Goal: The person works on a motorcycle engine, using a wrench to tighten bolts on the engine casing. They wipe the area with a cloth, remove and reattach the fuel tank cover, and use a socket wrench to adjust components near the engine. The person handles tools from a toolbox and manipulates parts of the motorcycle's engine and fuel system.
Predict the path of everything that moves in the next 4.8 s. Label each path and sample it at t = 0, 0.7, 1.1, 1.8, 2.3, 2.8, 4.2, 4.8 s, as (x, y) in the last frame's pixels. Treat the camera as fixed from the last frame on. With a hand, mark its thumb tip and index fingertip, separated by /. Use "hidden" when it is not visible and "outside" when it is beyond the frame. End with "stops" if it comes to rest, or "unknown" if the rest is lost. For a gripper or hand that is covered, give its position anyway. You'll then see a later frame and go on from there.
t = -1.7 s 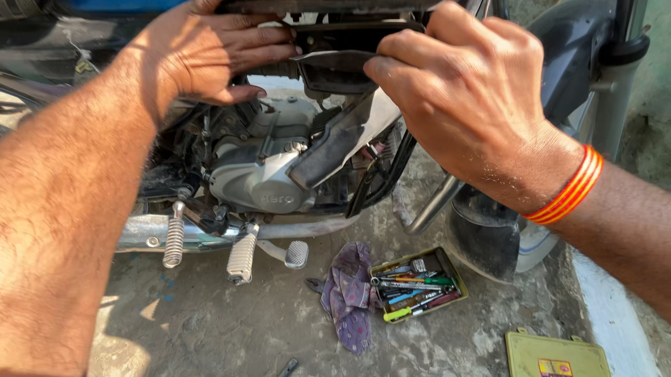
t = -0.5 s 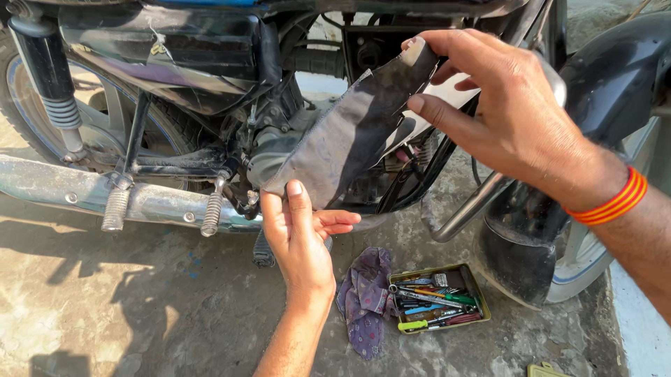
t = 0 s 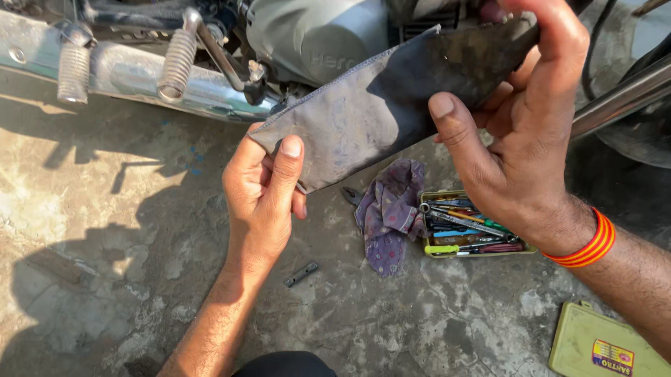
black flat tool pouch: (388, 99) (345, 210) (355, 207) (366, 185) (375, 168) stops
tubular metal spark plug socket: (301, 274) (304, 268) (305, 266) (415, 194) (404, 211) hidden hidden hidden
purple patterned cloth: (391, 215) (391, 215) (391, 215) (391, 215) (404, 232) (377, 211) (352, 210) (352, 210)
olive green toolbox with tools: (474, 224) (474, 224) (474, 224) (474, 224) (476, 227) (477, 227) (486, 226) (445, 231)
left hand: (293, 143)/(303, 138) (322, 261)/(305, 250) (306, 274)/(302, 259) (418, 204)/(419, 187) (398, 224)/(406, 213) (362, 203)/(358, 181) (440, 204)/(435, 194) (404, 204)/(396, 196)
right hand: (449, 103)/(519, 28) (378, 183)/(381, 163) (380, 188)/(384, 160) (476, 177)/(461, 164) (468, 196)/(463, 182) (472, 215)/(470, 197) (515, 217)/(525, 196) (490, 219)/(486, 200)

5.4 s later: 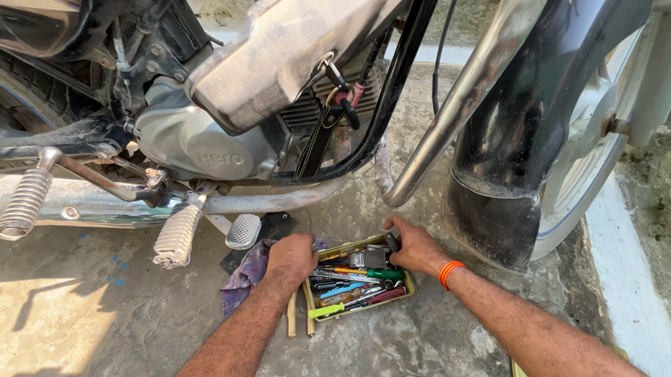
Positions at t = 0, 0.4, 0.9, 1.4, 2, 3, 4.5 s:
dusty black compartment cover with lock: (288, 58) (288, 58) (288, 58) (288, 58) (314, 58) (288, 36) (310, 64)
keys with black strap keychain: (328, 117) (328, 117) (328, 117) (328, 117) hidden (297, 120) (324, 148)
tubular metal spark plug socket: hidden (333, 243) (311, 168) (281, 147) hidden (235, 140) hidden
olive green toolbox with tools: (358, 278) (353, 284) (324, 254) stops
left hand: (314, 254)/(309, 248) (349, 246)/(336, 242) (334, 166)/(328, 179) (311, 116)/(303, 154) (267, 80)/(280, 135) outside/(229, 56) (224, 41)/(236, 84)
right hand: (395, 260)/(390, 229) (375, 259)/(367, 233) (326, 219)/(337, 161) (326, 141)/(373, 96) outside/(429, 6) outside outside

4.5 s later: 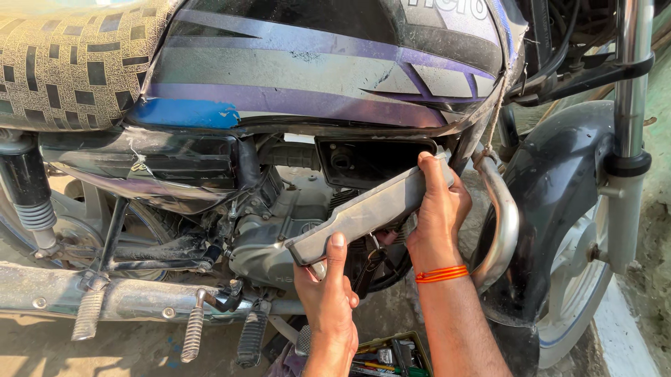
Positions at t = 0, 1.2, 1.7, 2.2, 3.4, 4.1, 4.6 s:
dusty black compartment cover with lock: (369, 212) (371, 210) (371, 213) (365, 194) (349, 164) stops
keys with black strap keychain: (372, 262) (372, 251) (370, 259) (363, 238) (329, 194) (313, 207) (312, 203)
tubular metal spark plug socket: hidden (361, 310) hidden hidden (277, 205) (277, 206) (270, 206)
left hand: (336, 233)/(328, 239) (328, 235)/(333, 251) (330, 236)/(336, 247) (319, 208)/(314, 224) (295, 186)/(273, 179) (292, 187)/(273, 177) (284, 185)/(276, 180)
right hand: (425, 154)/(424, 161) (414, 165)/(418, 158) (402, 169)/(444, 157) (411, 155)/(451, 157) (315, 190)/(329, 185) (320, 181)/(329, 203) (335, 176)/(315, 188)

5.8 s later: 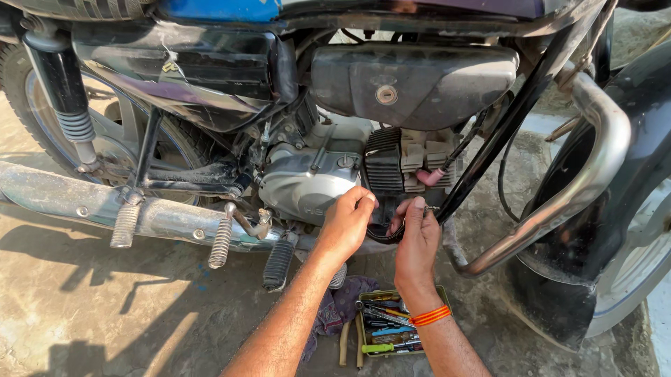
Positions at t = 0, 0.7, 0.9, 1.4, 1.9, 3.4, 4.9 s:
keys with black strap keychain: (419, 212) (389, 233) (382, 257) (406, 261) (425, 272) stops
left hand: (371, 197)/(373, 206) (391, 218)/(388, 210) (391, 223)/(384, 218) (393, 218)/(387, 220) (391, 222)/(389, 202) (414, 171)/(414, 181) (445, 188)/(449, 204)
right hand: (420, 201)/(399, 214) (389, 231)/(376, 228) (384, 254)/(373, 260) (420, 255)/(415, 250) (428, 291)/(430, 279) (438, 199)/(435, 184) (459, 191)/(455, 176)

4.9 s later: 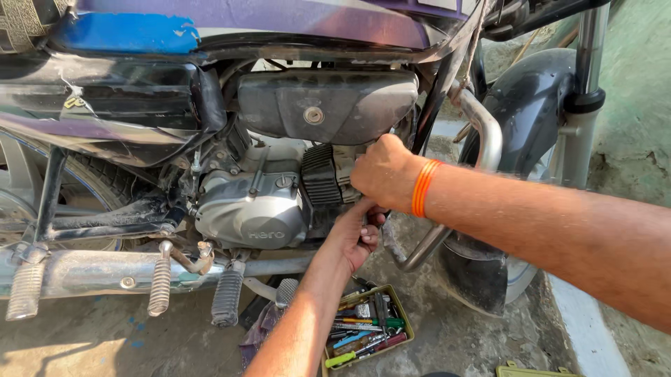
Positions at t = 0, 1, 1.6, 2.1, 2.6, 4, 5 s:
tubular metal spark plug socket: hidden (354, 190) (372, 188) (372, 185) (369, 195) (381, 168) (424, 173)
pink spark plug cap with cable: hidden (382, 187) (387, 181) (385, 182) (383, 184) hidden (443, 190)
left hand: (373, 193)/(379, 208) (378, 178)/(371, 186) (389, 187)/(373, 194) (387, 181)/(375, 178) (389, 193)/(376, 183) (388, 171)/(379, 176) (452, 178)/(445, 183)
right hand: (385, 195)/(380, 182) (388, 140)/(395, 107) (410, 150)/(394, 137) (426, 113)/(408, 122) (439, 100)/(424, 108) (438, 103)/(425, 102) (418, 140)/(404, 132)

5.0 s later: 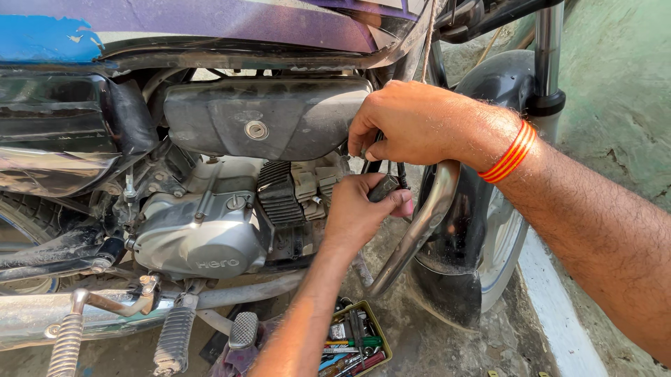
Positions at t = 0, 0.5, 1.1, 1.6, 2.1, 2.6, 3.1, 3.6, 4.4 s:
tubular metal spark plug socket: (383, 190) (352, 210) (306, 229) (328, 220) (341, 222) (321, 206) (333, 214) (333, 208) (320, 203)
pink spark plug cap with cable: (406, 205) (376, 203) (374, 208) stops
left hand: (411, 194)/(406, 199) (380, 215)/(358, 214) (314, 239)/(314, 220) (308, 213)/(307, 209) (323, 222)/(325, 219) (323, 211)/(321, 201) (297, 208)/(310, 188) (301, 205)/(322, 186) (294, 213)/(315, 188)
right hand: (369, 157)/(355, 148) (358, 149)/(347, 136) (313, 233)/(338, 199) (334, 232)/(343, 215) (330, 227)/(351, 207) (334, 222)/(337, 206) (338, 224)/(352, 214) (334, 219)/(343, 208) (325, 206)/(334, 200)

